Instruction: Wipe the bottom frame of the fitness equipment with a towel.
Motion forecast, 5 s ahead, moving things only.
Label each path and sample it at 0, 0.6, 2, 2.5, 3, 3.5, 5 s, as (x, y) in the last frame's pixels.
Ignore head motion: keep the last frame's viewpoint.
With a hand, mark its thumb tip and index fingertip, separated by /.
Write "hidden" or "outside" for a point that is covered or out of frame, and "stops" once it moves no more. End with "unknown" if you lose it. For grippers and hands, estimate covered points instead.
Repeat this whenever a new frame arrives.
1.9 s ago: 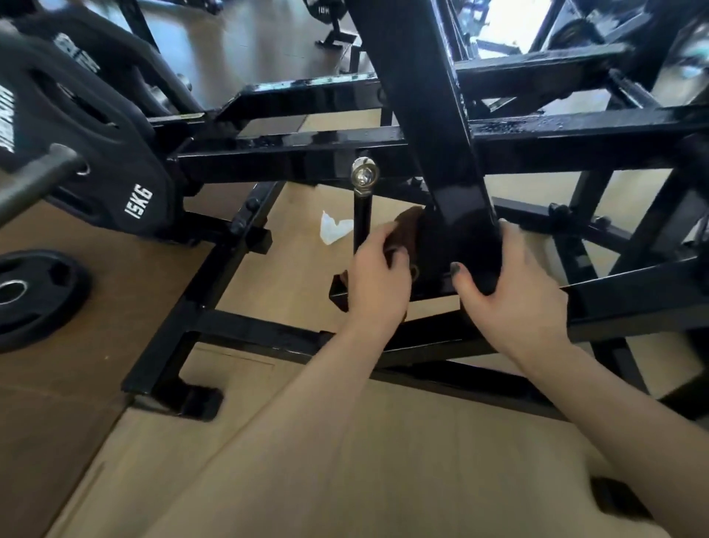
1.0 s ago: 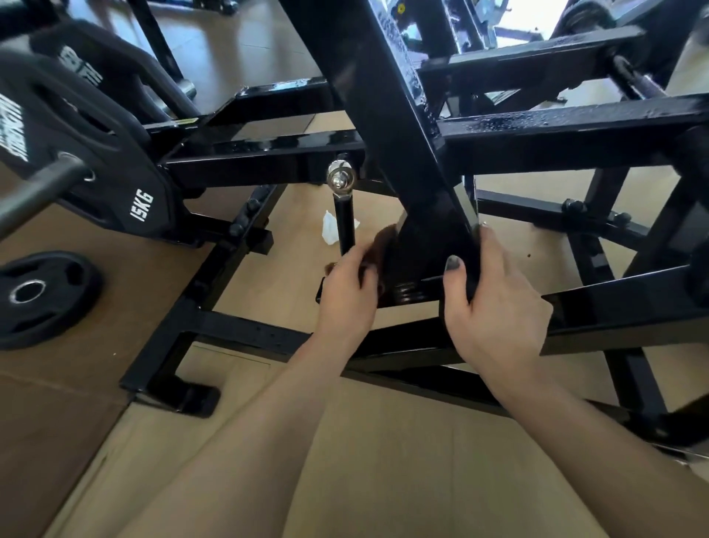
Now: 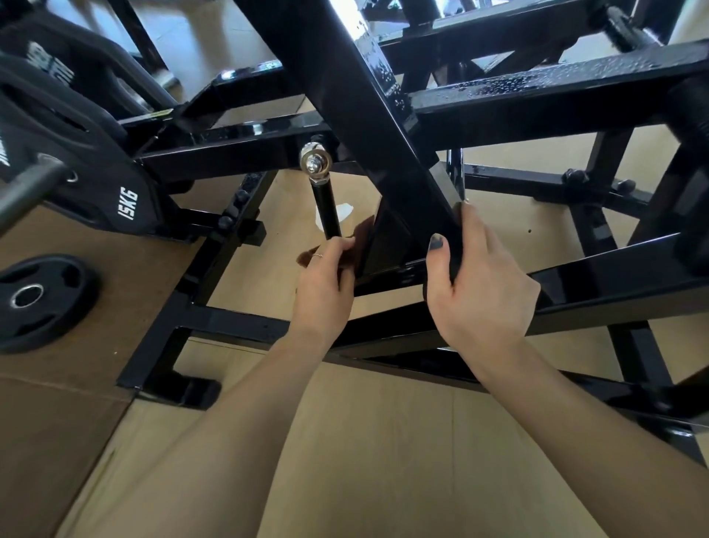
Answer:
brown towel: (349, 249) (352, 246) (296, 320) (315, 322) (287, 325) (314, 324) (214, 314)
left hand: (346, 266)/(355, 242) (347, 261)/(353, 236) (282, 331)/(292, 316) (322, 336)/(332, 311) (302, 339)/(308, 318) (328, 328)/(337, 308) (229, 331)/(234, 308)
right hand: (438, 234)/(459, 207) (437, 235)/(457, 206) (362, 361)/(361, 308) (358, 349)/(363, 324) (362, 344)/(363, 328) (384, 348)/(396, 316) (305, 349)/(308, 319)

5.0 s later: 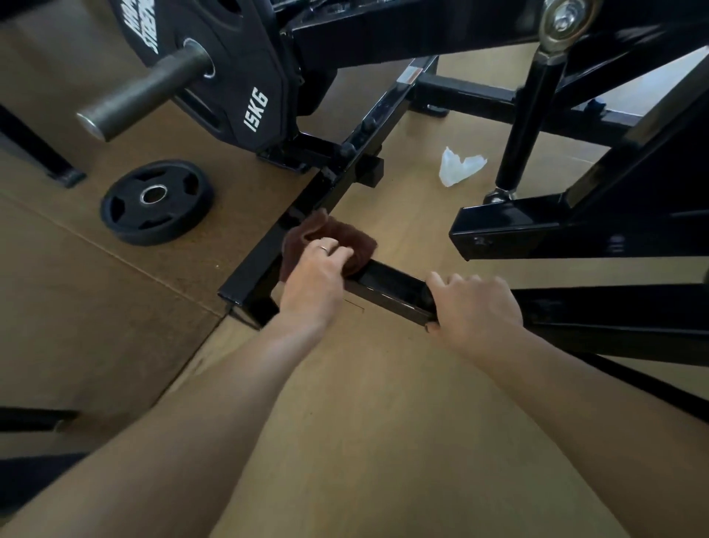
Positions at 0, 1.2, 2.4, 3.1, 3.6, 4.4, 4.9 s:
brown towel: (326, 244) (300, 206) (306, 203) (300, 209) (262, 269) (552, 191) (618, 175)
left hand: (337, 268)/(347, 243) (304, 220)/(317, 195) (302, 221)/(312, 202) (296, 225)/(305, 205) (253, 302)/(272, 282) (560, 214)/(571, 181) (621, 176)/(636, 153)
right hand: (421, 311)/(431, 276) (416, 307)/(423, 273) (411, 306)/(426, 273) (410, 306)/(425, 272) (444, 312)/(425, 263) outside outside

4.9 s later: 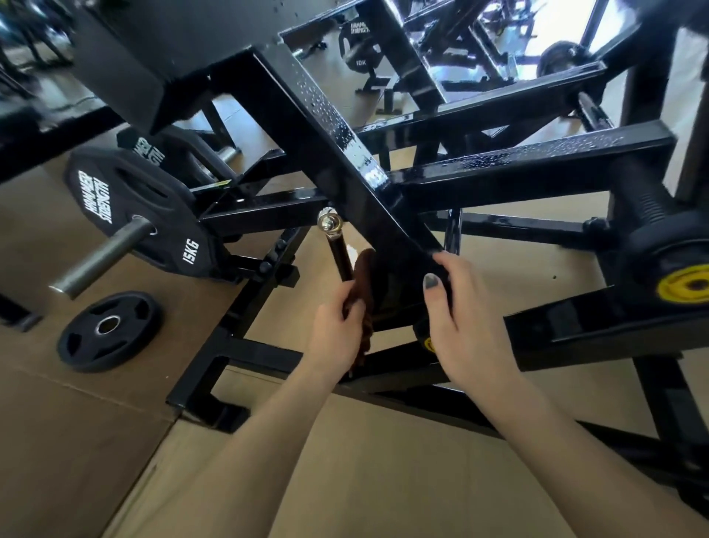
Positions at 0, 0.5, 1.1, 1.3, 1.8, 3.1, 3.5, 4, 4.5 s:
brown towel: (362, 294) (454, 266) (412, 225) (394, 196) (443, 268) (278, 70) (402, 209) (444, 264) (385, 199)
left hand: (361, 296)/(371, 281) (444, 237)/(463, 209) (351, 203)/(330, 190) (336, 200)/(346, 195) (337, 189)/(343, 205) (322, 188)/(348, 189) (331, 190)/(349, 202) (322, 188)/(343, 190) (325, 190)/(351, 192)
right hand: (429, 279)/(429, 258) (490, 242)/(462, 207) (418, 224)/(424, 194) (386, 199)/(392, 167) (449, 256)/(449, 240) (268, 58)/(282, 24) (397, 183)/(397, 165) (442, 241)/(437, 248) (394, 179)/(393, 176)

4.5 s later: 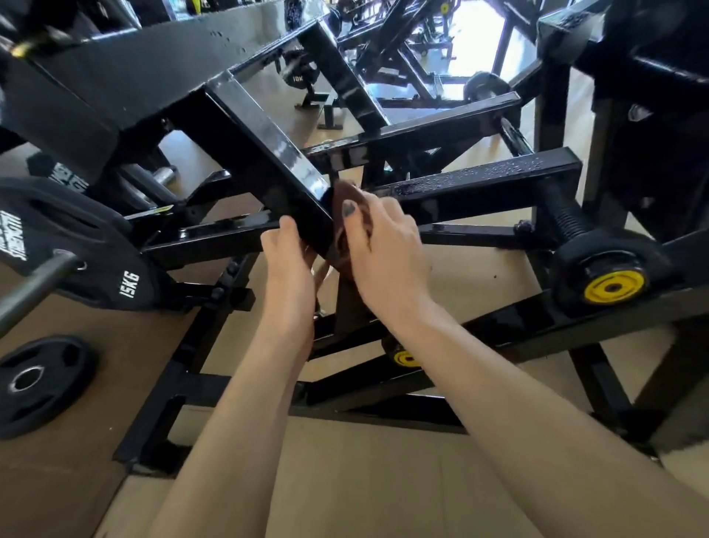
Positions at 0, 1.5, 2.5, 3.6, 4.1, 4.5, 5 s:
brown towel: (347, 225) (285, 165) (406, 281) hidden hidden outside (692, 74)
left hand: (287, 220)/(312, 219) (265, 216)/(315, 204) (267, 217)/(317, 214) unknown
right hand: (354, 206)/(351, 202) (281, 157)/(289, 128) (406, 252)/(404, 267) unknown

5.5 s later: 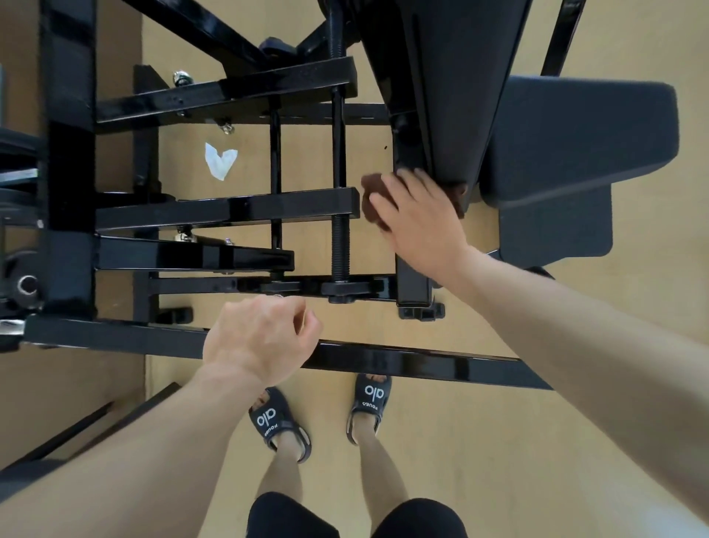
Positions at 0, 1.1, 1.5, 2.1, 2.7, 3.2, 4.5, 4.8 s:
brown towel: (397, 200) (403, 243) (400, 204) (402, 244) (403, 253) (411, 267) (419, 263) (411, 290)
right hand: (387, 221)/(385, 198) (390, 266)/(412, 234) (396, 226)/(410, 192) (403, 284)/(408, 238) (398, 289)/(406, 244) (396, 284)/(411, 251) (416, 225)/(435, 203) (414, 259)/(434, 249)

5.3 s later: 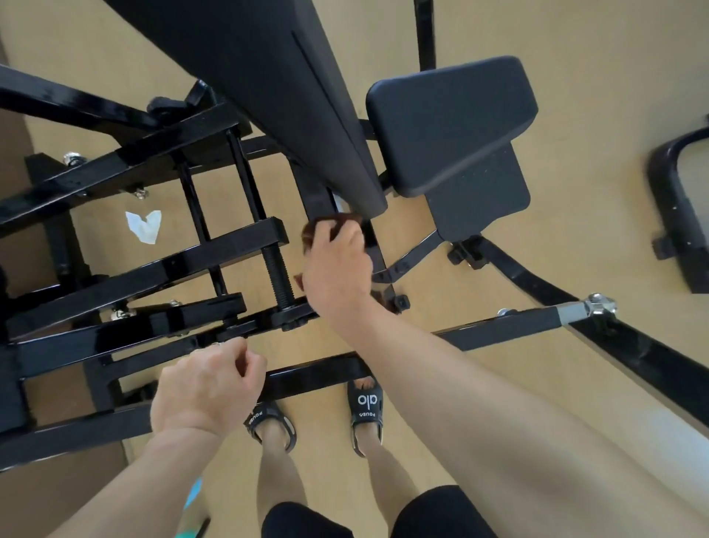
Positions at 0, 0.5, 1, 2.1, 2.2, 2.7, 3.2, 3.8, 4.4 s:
brown towel: (327, 244) (310, 251) (316, 250) (324, 303) (325, 305) (251, 318) outside outside outside
left hand: (251, 348)/(245, 377) (251, 349)/(245, 377) (251, 348)/(244, 374) (251, 346)/(246, 369) (250, 344)/(250, 365) (147, 335)/(151, 351) outside outside outside
right hand: (311, 261)/(334, 223) (314, 288)/(302, 245) (329, 283)/(317, 242) (337, 326)/(318, 304) (339, 325)/(319, 309) (238, 273)/(237, 277) outside outside outside

